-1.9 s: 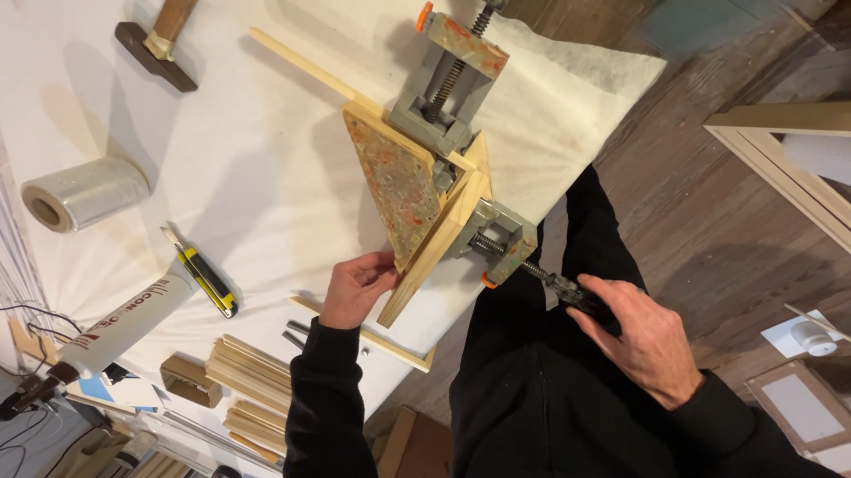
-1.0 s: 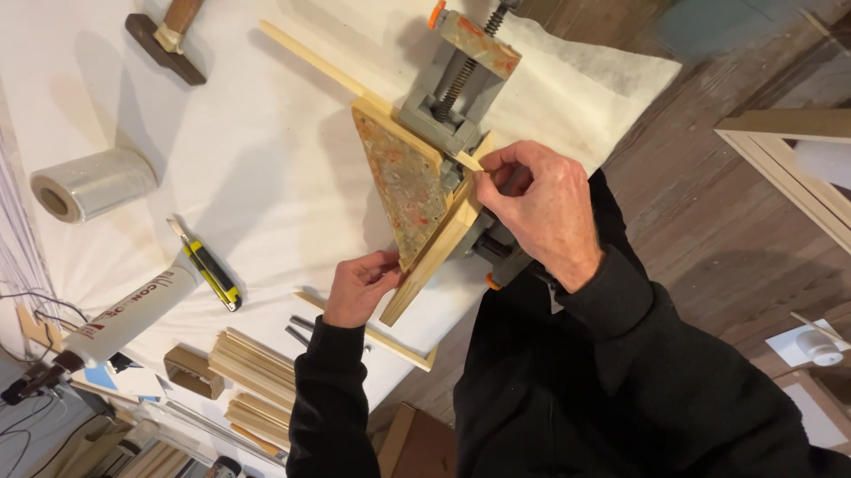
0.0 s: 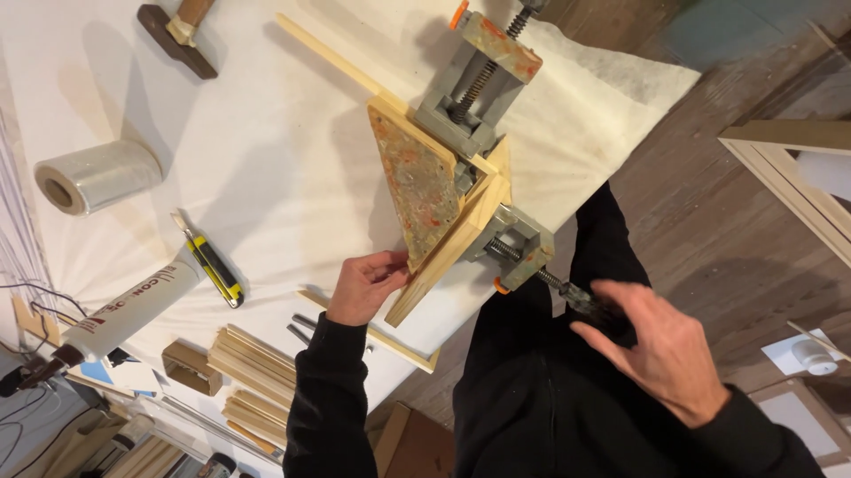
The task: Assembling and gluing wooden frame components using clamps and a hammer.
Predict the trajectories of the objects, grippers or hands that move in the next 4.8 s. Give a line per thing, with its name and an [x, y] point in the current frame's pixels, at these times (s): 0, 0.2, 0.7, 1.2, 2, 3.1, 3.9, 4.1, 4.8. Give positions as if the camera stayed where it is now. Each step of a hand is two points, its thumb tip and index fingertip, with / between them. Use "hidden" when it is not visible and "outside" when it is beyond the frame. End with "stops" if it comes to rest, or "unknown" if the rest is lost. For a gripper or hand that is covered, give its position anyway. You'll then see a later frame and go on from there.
L-shaped wooden frame piece: [481, 163] [480, 164] [481, 164] [476, 167] [467, 162] [505, 156] stops
black clamp screw handle: [593, 307] [597, 312] [579, 308] [583, 312] [560, 309] [597, 311] [571, 348] stops
black clamp screw handle: [535, 4] [535, 4] [535, 4] [535, 4] [535, 4] outside outside stops
small strip of metal nails: hidden hidden hidden hidden hidden [375, 360] [375, 360] [377, 365] outside
left hand: [404, 273]/[409, 254] [404, 274]/[409, 254] [403, 274]/[409, 255] [403, 275]/[408, 257] [396, 272]/[401, 253] [640, 269]/[651, 293] [471, 328]/[458, 327] [391, 341]/[375, 341] outside/[431, 465]
right hand: [580, 320]/[601, 282] [584, 326]/[600, 294] [591, 320]/[591, 285] [605, 303]/[576, 300] [541, 297]/[575, 296] outside unknown

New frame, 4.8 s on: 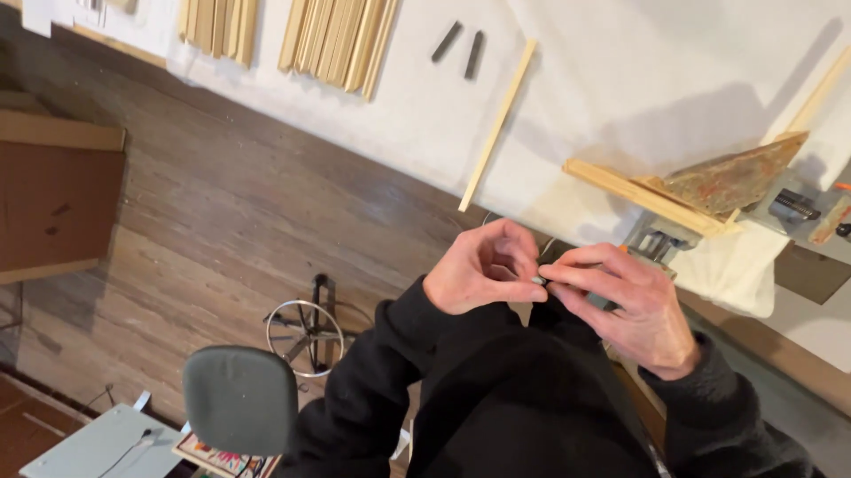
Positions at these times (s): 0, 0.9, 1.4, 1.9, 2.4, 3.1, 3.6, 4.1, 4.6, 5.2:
wooden-handled hammer: outside outside outside outside outside outside outside hidden hidden [844, 210]
small strip of metal nails: [539, 280] [564, 294] [578, 309] [597, 311] [531, 209] [552, 202] stops
tiny metal nail: hidden hidden hidden hidden [639, 264] [756, 280] [813, 289] hidden hidden hidden
left hand: [536, 295]/[533, 257] [553, 303]/[555, 274] [568, 310]/[570, 287] [583, 312]/[590, 296] [530, 214]/[529, 202] [750, 280]/[763, 265] [805, 297]/[816, 288] [749, 262]/[760, 255] [738, 255]/[745, 247] [729, 252]/[740, 240]
right hand: [557, 289]/[549, 263] [572, 311]/[570, 286] [583, 312]/[591, 292] [602, 325]/[622, 312] [656, 273]/[648, 269] [779, 286]/[780, 270] [828, 298]/[827, 281] outside outside [762, 242]/[783, 253]

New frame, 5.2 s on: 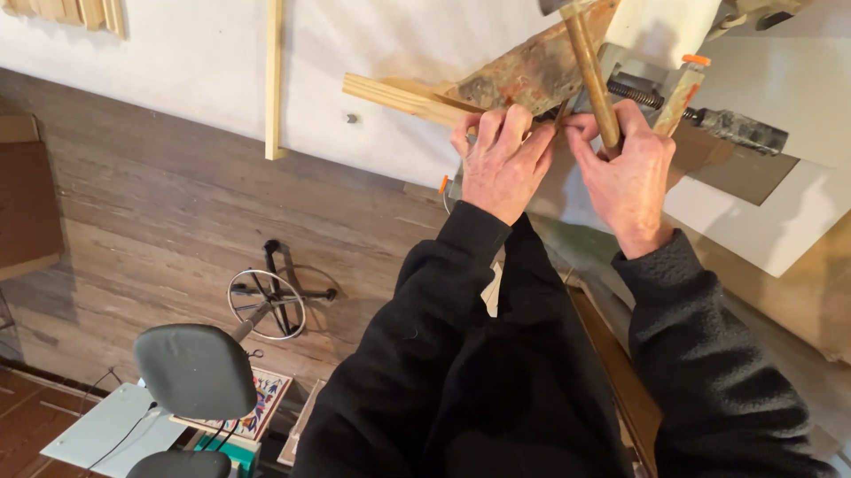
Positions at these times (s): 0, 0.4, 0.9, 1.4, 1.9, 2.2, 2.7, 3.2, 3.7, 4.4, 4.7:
wooden-handled hammer: [585, 60] [582, 63] [575, 62] [645, 190] [600, 210] [605, 208] [599, 204] [586, 198] [582, 197] [635, 220] [729, 256]
left hand: [548, 147]/[549, 128] [548, 146]/[546, 127] [549, 144]/[546, 129] [539, 139]/[541, 131] [539, 141]/[541, 133] [539, 142]/[540, 136] [541, 144]/[541, 134] [540, 146]/[538, 133] [537, 146]/[535, 133] [551, 154]/[538, 79] [551, 145]/[560, 52]
right hand: [575, 127]/[595, 137] [571, 127]/[592, 137] [567, 127]/[585, 130] [630, 272]/[645, 245] [598, 287]/[617, 259] [601, 287]/[618, 258] [598, 285]/[616, 255] [589, 281]/[605, 247] [585, 279]/[602, 246] [625, 314]/[647, 281] [663, 362]/[674, 329]

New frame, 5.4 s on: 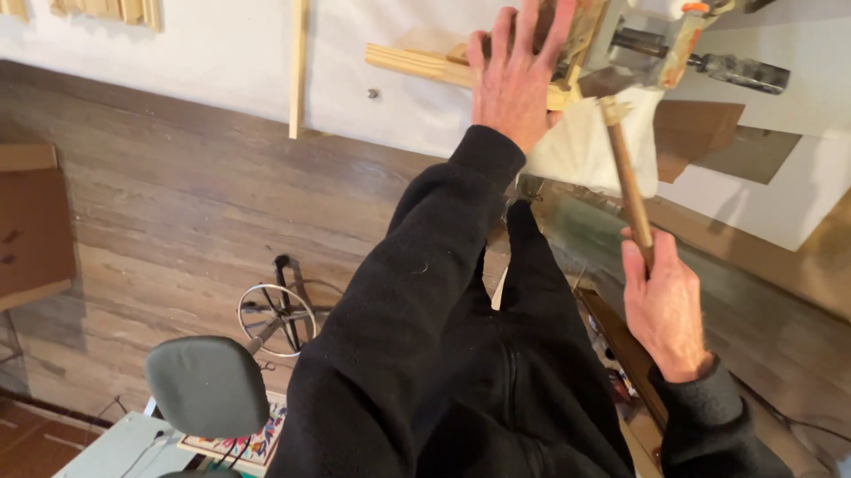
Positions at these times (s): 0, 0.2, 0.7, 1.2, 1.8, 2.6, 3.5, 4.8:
wooden-handled hammer: [621, 150] [615, 142] [628, 140] [638, 140] [659, 130] [747, 96] outside outside
black clamp screw handle: hidden hidden hidden hidden hidden hidden [495, 220] [485, 234]
black clamp screw handle: [746, 72] [746, 72] [746, 72] [746, 72] [746, 72] [746, 72] [773, 84] [750, 73]
left hand: [557, 109]/outside [558, 110]/outside [550, 102]/outside [557, 106]/outside [554, 106]/outside [567, 102]/outside [516, 210]/[495, 230] [494, 235]/[488, 231]
right hand: [628, 245]/[635, 232] [624, 238]/[630, 225] [636, 234]/[639, 228] [633, 234]/[638, 224] [643, 229]/[648, 218] [733, 218]/[740, 200] [744, 94]/[746, 93] [753, 67]/[725, 104]

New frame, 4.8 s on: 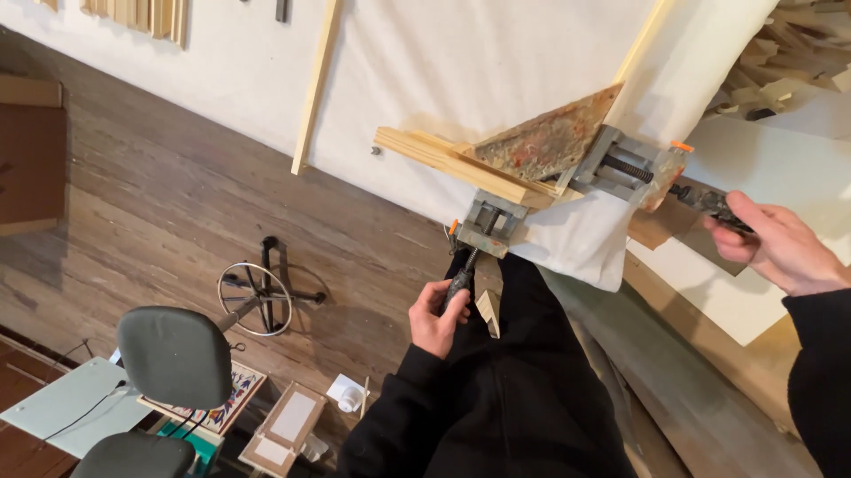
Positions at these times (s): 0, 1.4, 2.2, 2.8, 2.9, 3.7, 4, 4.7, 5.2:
paint-stained triangular wooden block: [556, 138] [556, 138] [575, 120] [499, 72] stops
L-shaped wooden frame piece: [565, 182] [565, 182] [565, 182] [565, 182] [565, 182] [565, 182] [565, 182] [575, 174] [424, 185]
black clamp screw handle: [725, 210] [724, 215] [722, 214] [723, 223] [719, 218] [733, 225] [723, 216] stops
left hand: [464, 294]/[459, 286] [538, 218]/[469, 166] [556, 174]/[541, 87] [469, 309]/[438, 288] [459, 305]/[436, 296] [425, 294]/[451, 321] [428, 250]/[420, 231] [499, 214]/[501, 149] [266, 227]/[232, 200]
right hand: [734, 197]/[702, 222] [752, 204]/[733, 198] [725, 221]/[721, 206] [740, 208]/[729, 238] [737, 210]/[727, 238] [726, 240]/[724, 215] [740, 176]/[750, 155] [633, 89]/[656, 77] [511, 155]/[492, 146]

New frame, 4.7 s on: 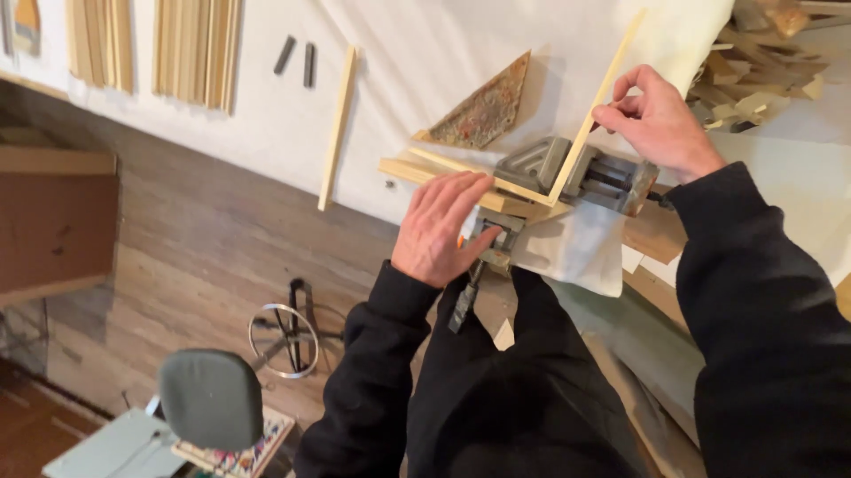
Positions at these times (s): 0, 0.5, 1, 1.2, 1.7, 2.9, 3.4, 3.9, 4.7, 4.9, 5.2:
L-shaped wooden frame piece: [557, 190] [433, 206] [262, 244] [255, 250] [252, 254] [245, 202] [335, 146] [338, 135] [341, 135] [343, 134] [334, 126]
left hand: [493, 230]/[487, 175] [310, 249]/[291, 228] [126, 314]/[65, 287] [128, 317]/[63, 288] [121, 313]/[52, 284] [191, 232]/[174, 209] [302, 207]/[293, 196] [331, 201]/[321, 193] [335, 205]/[324, 193] [334, 205]/[323, 193] [316, 206]/[300, 185]
right hand: [596, 114]/[614, 102] [492, 179]/[477, 174] [247, 314]/[260, 254] [224, 294]/[241, 262] [253, 261]/[239, 249] [256, 270]/[248, 258] [316, 308]/[309, 292] [347, 299]/[355, 297] [358, 287]/[360, 274] [365, 278]/[366, 265] [393, 279]/[396, 281]

